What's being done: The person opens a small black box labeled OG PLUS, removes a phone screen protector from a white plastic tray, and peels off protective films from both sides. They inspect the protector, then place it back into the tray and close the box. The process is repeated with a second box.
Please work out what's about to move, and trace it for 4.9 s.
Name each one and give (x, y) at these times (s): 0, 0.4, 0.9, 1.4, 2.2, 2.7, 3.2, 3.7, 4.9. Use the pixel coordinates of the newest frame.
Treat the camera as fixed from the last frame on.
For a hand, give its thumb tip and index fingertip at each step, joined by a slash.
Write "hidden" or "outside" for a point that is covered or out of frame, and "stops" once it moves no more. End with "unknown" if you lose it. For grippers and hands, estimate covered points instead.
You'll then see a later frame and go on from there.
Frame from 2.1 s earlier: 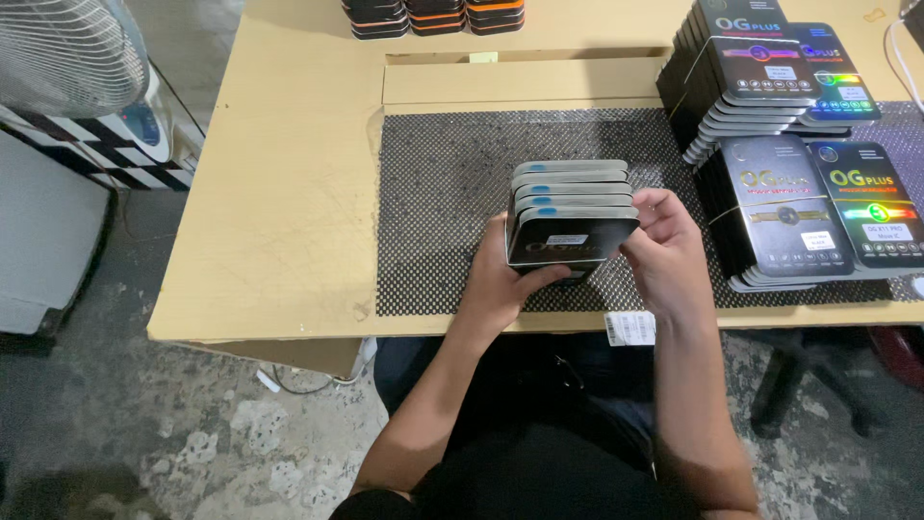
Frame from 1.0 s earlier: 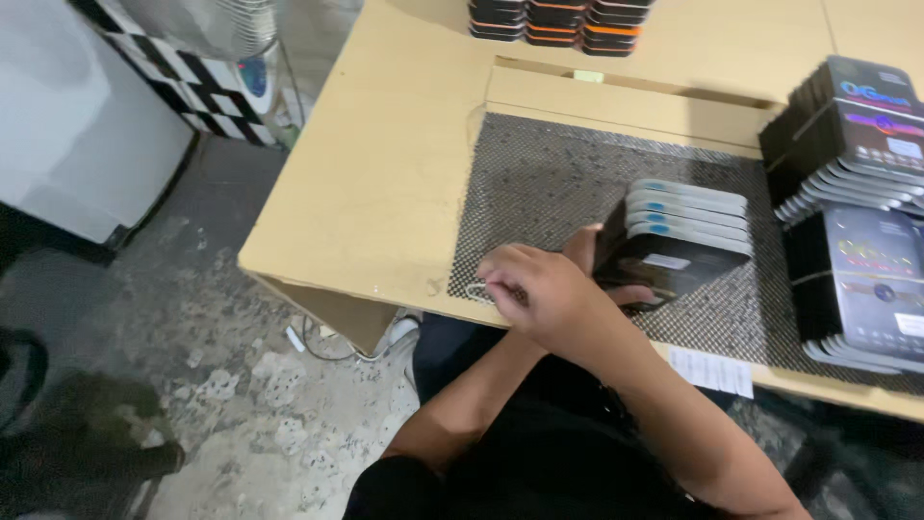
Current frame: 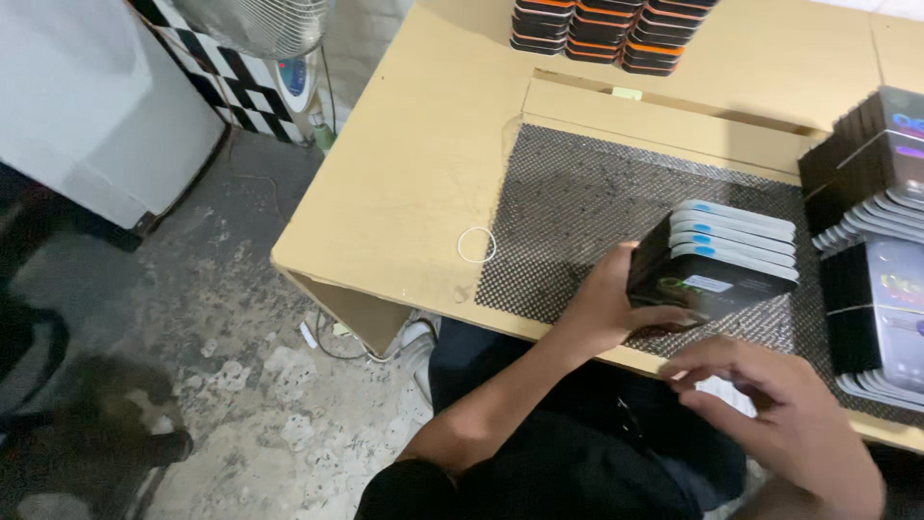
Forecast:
stack of black OG PLUS boxes: (718, 253) (707, 258) (697, 248) (577, 248) (541, 242) (539, 246) (536, 250) (542, 243) (542, 243)
black OG PLUS box with white tray: (707, 289) (703, 292) (686, 283) (585, 236) (547, 230) (545, 235) (559, 235) (703, 264) (704, 281)
left hand: (691, 317)/(663, 264) (695, 318)/(660, 257) (644, 307)/(643, 240) (577, 251)/(562, 245) (541, 237)/(514, 263) (534, 242)/(505, 258) (528, 232)/(510, 221) (681, 329)/(693, 287) (741, 360)/(759, 319)
right hand: (681, 390)/(666, 367) (707, 344)/(712, 297) (699, 316)/(712, 261) (615, 264)/(613, 247) (570, 250)/(564, 263) (556, 258)/(565, 258) (585, 266)/(586, 252) (717, 304)/(731, 264) (768, 360)/(778, 293)

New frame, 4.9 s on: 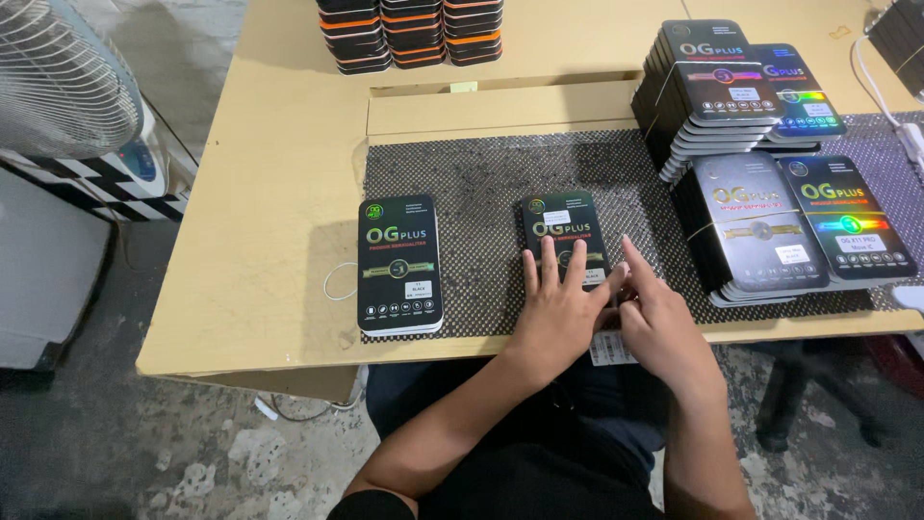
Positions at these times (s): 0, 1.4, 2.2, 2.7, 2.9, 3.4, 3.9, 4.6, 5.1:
left hand: (617, 310)/(620, 266) (605, 319)/(615, 293) (602, 317)/(617, 291) (601, 316)/(616, 291) (602, 314)/(615, 291) (605, 316)/(617, 291) (604, 242)/(598, 218) (593, 208)/(591, 196) (594, 200)/(594, 191)
right hand: (632, 304)/(625, 239) (587, 200)/(591, 191) (588, 184)/(590, 196) (580, 187)/(589, 202) (581, 189)/(587, 206) (584, 187)/(592, 214) (607, 200)/(596, 178) (619, 243)/(628, 163) (612, 244)/(616, 170)

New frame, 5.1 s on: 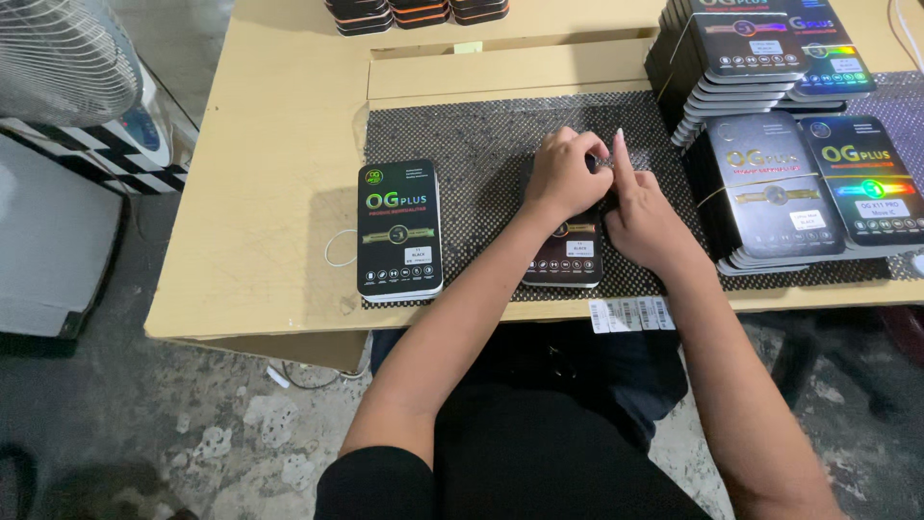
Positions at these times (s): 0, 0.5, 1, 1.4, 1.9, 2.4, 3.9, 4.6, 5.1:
stack of black OG PLUS boxes: (399, 231) (399, 231) (399, 231) (403, 234) (372, 236) stops
black OG PLUS box with white tray: (564, 231) (552, 225) (534, 225) (536, 219) (551, 219) (518, 224) (516, 223) (514, 224) (522, 228)
blue film sheet: hidden (555, 220) (555, 220) (555, 220) (555, 220) (555, 220) (489, 228) (478, 221) (478, 221)
left hand: (601, 169)/(601, 160) (525, 137)/(538, 114) (440, 251)/(397, 194) (455, 292)/(358, 243) (412, 292)/(358, 246) (486, 343)/(470, 306) (499, 282)/(480, 274) (506, 288)/(483, 251) (515, 284)/(512, 262)
right hand: (619, 215)/(624, 136) (579, 267)/(589, 193) (500, 296)/(497, 246) (493, 291)/(500, 235) (511, 301)/(518, 247) (483, 307)/(485, 260) (494, 163)/(491, 158) (528, 188)/(527, 157) (581, 170)/(579, 162)

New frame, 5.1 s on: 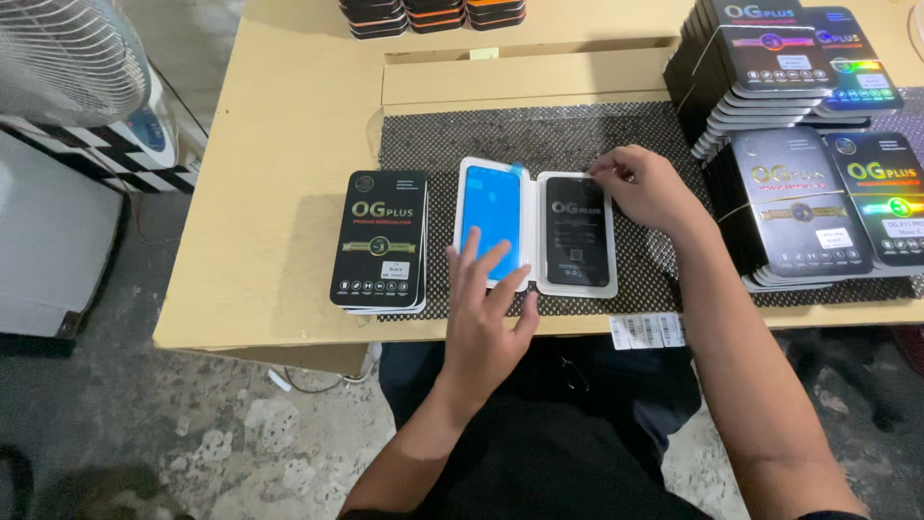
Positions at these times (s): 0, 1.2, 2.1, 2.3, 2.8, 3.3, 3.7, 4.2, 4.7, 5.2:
black glass screen panel: (576, 231) (576, 231) (576, 231) (576, 231) (577, 235) (581, 227) (587, 234) (602, 190) (606, 197) (587, 245)
clear printed OG PLUS protective film: (576, 228) (576, 228) (576, 228) (576, 228) (577, 234) (581, 224) (587, 231) (602, 187) (607, 194) (587, 244)
left hand: (530, 294)/(528, 271) (569, 292)/(561, 263) (545, 229)/(547, 198) (542, 221)/(545, 191) (544, 223)/(544, 190) (563, 221)/(546, 195) (557, 228)/(550, 210) (559, 212)/(546, 184) (583, 291)/(572, 239) (570, 320)/(568, 288)
right hand: (596, 177)/(593, 168) (559, 153)/(574, 183) (567, 160)/(575, 177) (564, 160)/(577, 172) (566, 158)/(580, 170) (569, 148)/(574, 172) (594, 176)/(587, 158) (622, 119)/(626, 108) (633, 119)/(636, 106) (646, 164)/(632, 155)

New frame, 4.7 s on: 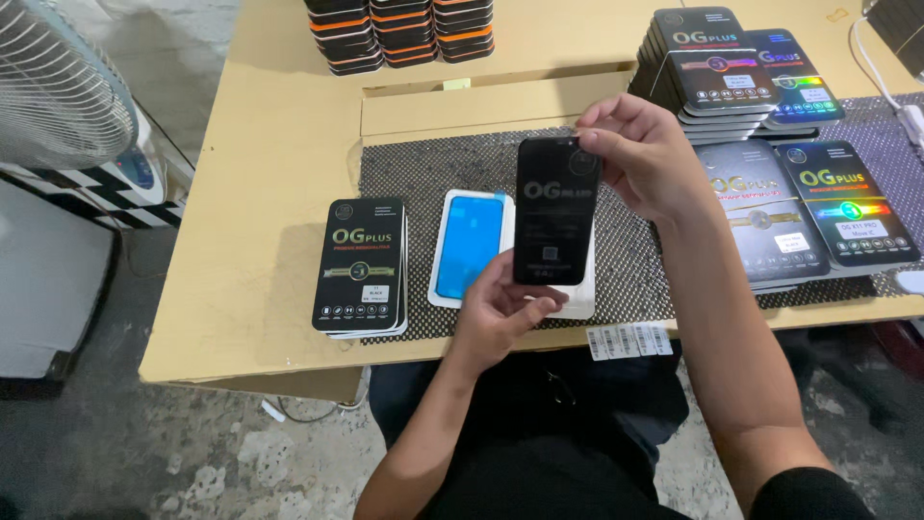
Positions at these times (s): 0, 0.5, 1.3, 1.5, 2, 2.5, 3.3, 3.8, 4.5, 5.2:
black glass screen panel: (556, 211) (540, 256) (554, 325) (561, 325) (543, 320) (538, 307) (554, 324) (538, 316) (541, 298) (553, 317)
clear printed OG PLUS protective film: (556, 208) (540, 255) (546, 325) (557, 323) (543, 378) (543, 417) (579, 381) (567, 365) (562, 370) (578, 405)
left hand: (550, 301)/(539, 252) (540, 330)/(536, 299) (544, 402)/(547, 399) (551, 405)/(558, 401) (540, 405)/(538, 382) (538, 398)/(537, 386) (506, 378)/(506, 374) (498, 379)/(510, 325) (449, 339)/(435, 294) (452, 378)/(438, 328)
right hand: (583, 138)/(585, 126) (596, 179)/(583, 171) (585, 306)/(592, 310) (589, 329)/(596, 334) (563, 418)/(564, 416) (566, 465)/(563, 459) (690, 385)/(688, 388) (669, 349)/(669, 351) (668, 358)/(671, 350) (683, 373)/(676, 365)

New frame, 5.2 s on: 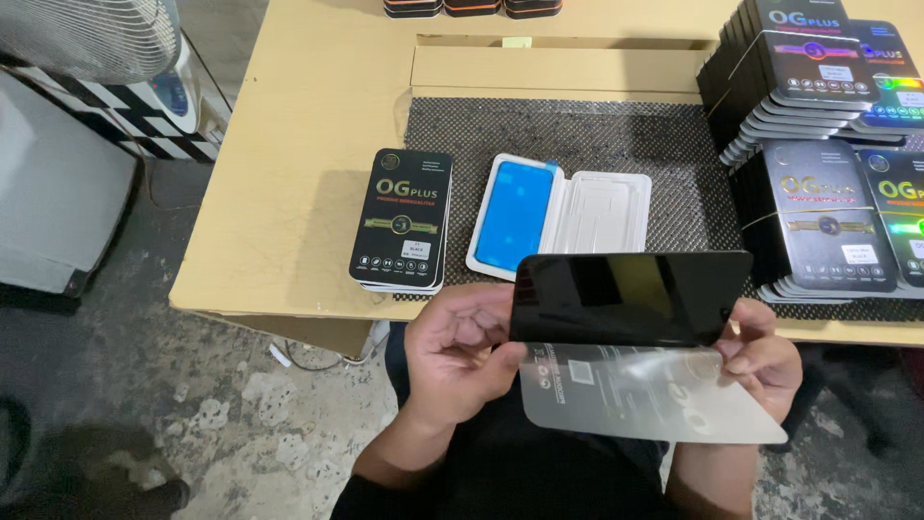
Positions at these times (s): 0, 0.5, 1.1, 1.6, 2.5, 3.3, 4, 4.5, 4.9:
black glass screen panel: (630, 299) (629, 304) (647, 322) (649, 325) (631, 294) (624, 299) (609, 302) (610, 321) (606, 314)
clear printed OG PLUS protective film: (647, 393) (653, 406) (655, 433) (637, 436) (626, 392) (624, 348) (609, 303) (610, 324) (606, 317)
left hand: (521, 347)/(509, 294) (525, 362)/(508, 306) (523, 371)/(512, 312) (515, 353)/(501, 302) (517, 322)/(493, 249) (518, 308)/(510, 240) (515, 285)/(524, 256) (517, 289)/(530, 261) (519, 295)/(530, 267)
right hand: (739, 375)/(732, 366) (735, 376)/(730, 370) (741, 403)/(752, 405) (754, 422)/(752, 422) (760, 390)/(756, 392) (747, 371)/(748, 363) (721, 328)/(729, 324) (718, 350)/(719, 349) (715, 337)/(716, 335)

